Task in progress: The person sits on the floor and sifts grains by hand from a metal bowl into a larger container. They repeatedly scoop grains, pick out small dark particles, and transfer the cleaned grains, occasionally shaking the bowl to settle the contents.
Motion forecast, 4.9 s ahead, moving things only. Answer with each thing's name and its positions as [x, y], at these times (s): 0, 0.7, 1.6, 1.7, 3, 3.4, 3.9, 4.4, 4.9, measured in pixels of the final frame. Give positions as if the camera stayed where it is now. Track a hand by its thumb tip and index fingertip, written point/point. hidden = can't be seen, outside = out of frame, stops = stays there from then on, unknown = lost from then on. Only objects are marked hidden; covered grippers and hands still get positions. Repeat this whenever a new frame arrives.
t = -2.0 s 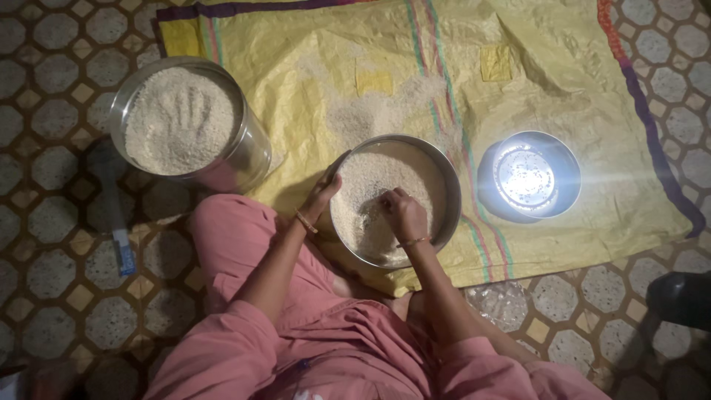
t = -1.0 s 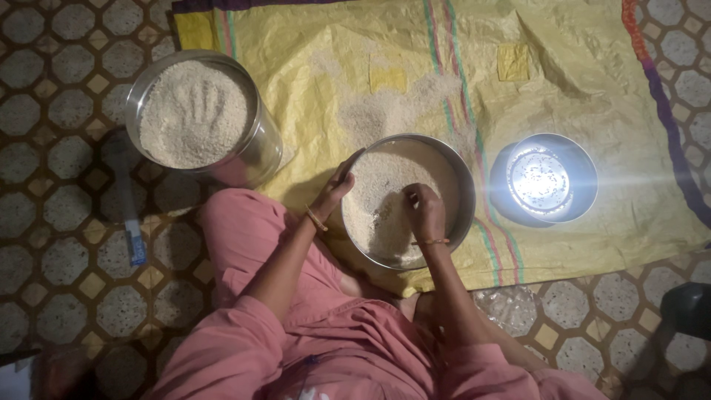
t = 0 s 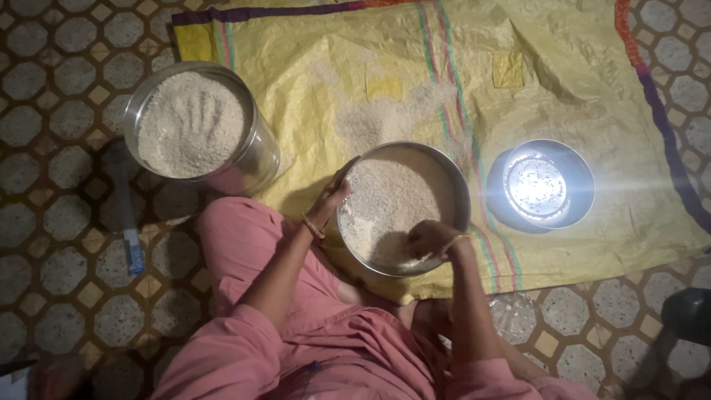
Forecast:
right hand: [414, 249]/[415, 250] [410, 199]/[409, 187] [422, 192]/[422, 191] [425, 185]/[426, 184] [424, 184]/[424, 185] [435, 186]/[433, 184] [417, 191]/[419, 190] [499, 175]/[498, 175] [491, 161]/[494, 161]

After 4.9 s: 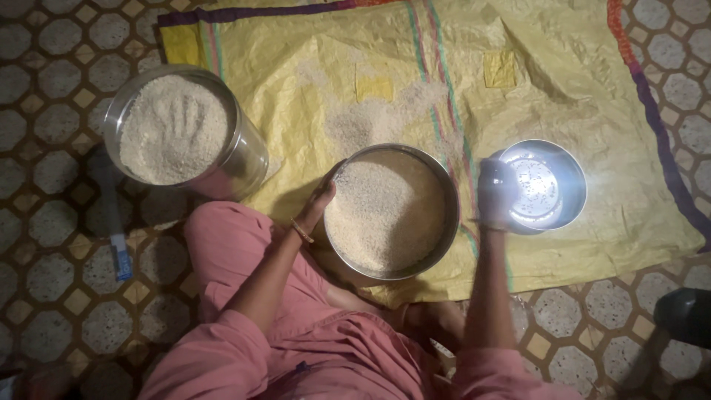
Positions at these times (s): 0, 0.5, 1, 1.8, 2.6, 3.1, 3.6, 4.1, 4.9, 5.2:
left hand: [335, 183]/[342, 164] [335, 184]/[338, 163] [334, 183]/[341, 167] [336, 183]/[339, 165] [336, 184]/[343, 165] [332, 182]/[336, 163] [335, 185]/[340, 167] [337, 188]/[340, 163] [340, 198]/[340, 168] [342, 201]/[341, 166]
right hand: [479, 166]/[482, 165] [384, 173]/[387, 174] [492, 175]/[491, 179] [380, 190]/[380, 189] [522, 179]/[530, 178] [397, 208]/[401, 193] [340, 192]/[344, 180] [406, 213]/[406, 200] [369, 192]/[361, 182] [408, 248]/[400, 247]

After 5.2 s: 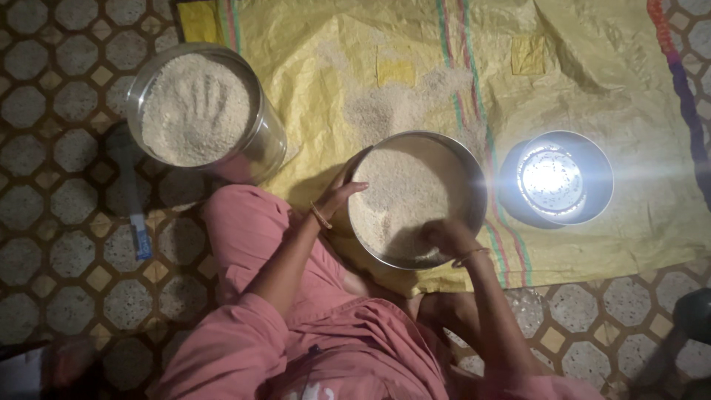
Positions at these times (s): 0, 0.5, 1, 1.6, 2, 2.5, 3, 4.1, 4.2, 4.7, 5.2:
round steel sieve: [417, 200] [410, 196] [348, 101] [116, 22] [192, 18] [245, 45] [438, 111] [494, 124] stops
left hand: [366, 186]/[365, 149] [354, 169]/[357, 167] [251, 114]/[262, 95] [95, 24]/outside [224, 89]/[188, 51] [271, 106]/[227, 72] [373, 145]/[363, 127] [351, 50]/[334, 23] [348, 40]/[330, 14] [391, 82]/[392, 61] [390, 90]/[389, 88]
right hand: [428, 235]/[420, 234] [439, 179]/[438, 164] [512, 186]/[517, 168] [477, 185]/[478, 169] [466, 188]/[468, 171] [458, 190]/[461, 173] [463, 167]/[457, 160] [503, 172]/[484, 164] [502, 168]/[482, 161] [505, 169]/[488, 161] [505, 168]/[492, 160]

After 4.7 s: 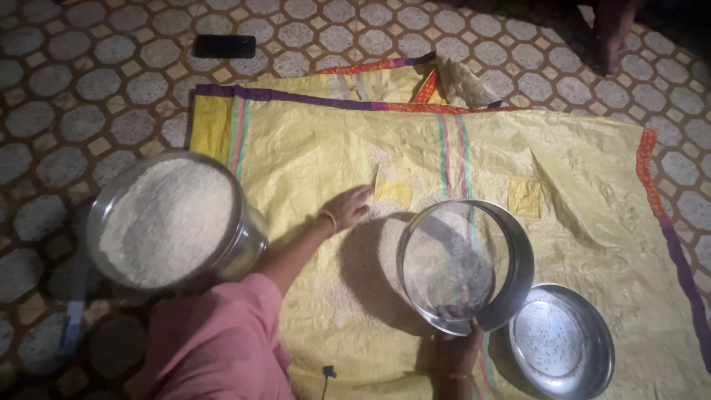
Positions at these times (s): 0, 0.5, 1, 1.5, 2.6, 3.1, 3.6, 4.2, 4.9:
left hand: [368, 211]/[372, 191] [364, 222]/[364, 218] [399, 183]/[390, 160] [388, 184]/[380, 162] [380, 193]/[375, 167] [377, 250]/[377, 226] [407, 190]/[394, 164] [404, 167]/[389, 143] [420, 205]/[422, 186]

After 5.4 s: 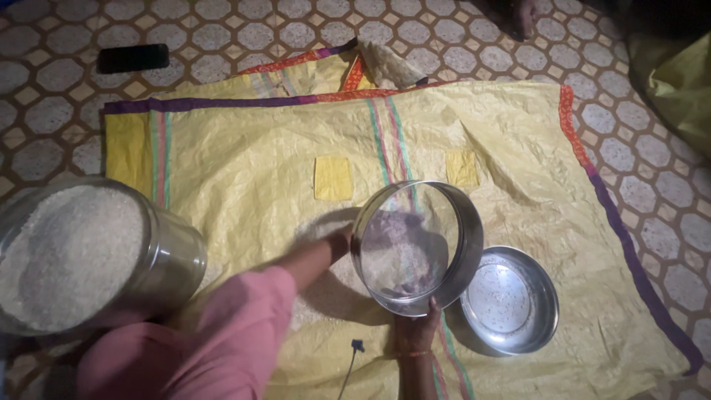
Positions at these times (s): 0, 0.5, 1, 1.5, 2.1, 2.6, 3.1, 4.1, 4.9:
round steel sieve: [417, 248] [355, 205] [280, 177] [272, 178] [271, 180] [268, 169] [259, 162] [258, 170] [257, 170]
left hand: [388, 233]/[396, 227] [277, 225]/[295, 216] [250, 231]/[254, 220] [247, 232]/[254, 226] [243, 238]/[248, 236] [241, 228]/[246, 227] [240, 226]/[243, 225] stops
right hand: [434, 299]/[419, 281] [392, 251]/[380, 239] [412, 187]/[438, 167] [344, 274]/[338, 244] [351, 274]/[355, 242] [340, 218]/[341, 197] [332, 235]/[331, 207] [346, 253]/[351, 227] [346, 289]/[371, 266]

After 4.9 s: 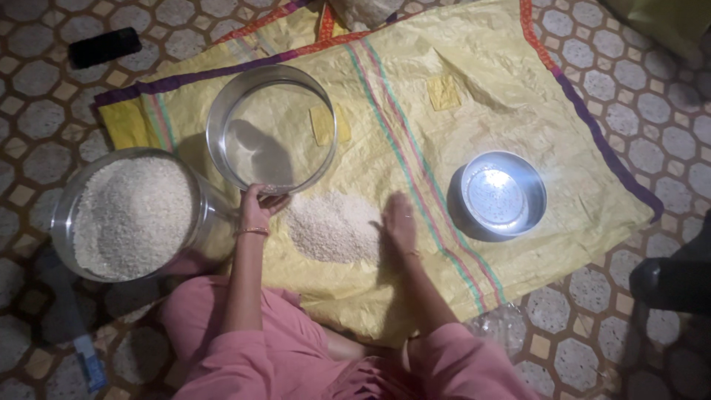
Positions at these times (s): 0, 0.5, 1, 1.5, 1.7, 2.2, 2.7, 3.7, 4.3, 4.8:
round steel sieve: [271, 130] [271, 129] [266, 131] [278, 137] [275, 135] [273, 126] [273, 127] [281, 157] stops
left hand: [262, 184]/[268, 184] [264, 183]/[269, 182] [261, 186]/[265, 185] [270, 190]/[272, 186] [267, 189]/[264, 184] [267, 187]/[270, 185] [266, 183]/[271, 183] [344, 217]/[343, 215] [343, 200]/[355, 191] [289, 152]/[306, 144]
right hand: [375, 222]/[394, 198] [366, 244]/[389, 227] [307, 234]/[318, 206] [304, 222]/[299, 200] [315, 211]/[316, 191] [259, 237]/[259, 211] [311, 192]/[327, 171] [387, 203]/[393, 191] [386, 202]/[372, 191] [336, 141]/[315, 140]

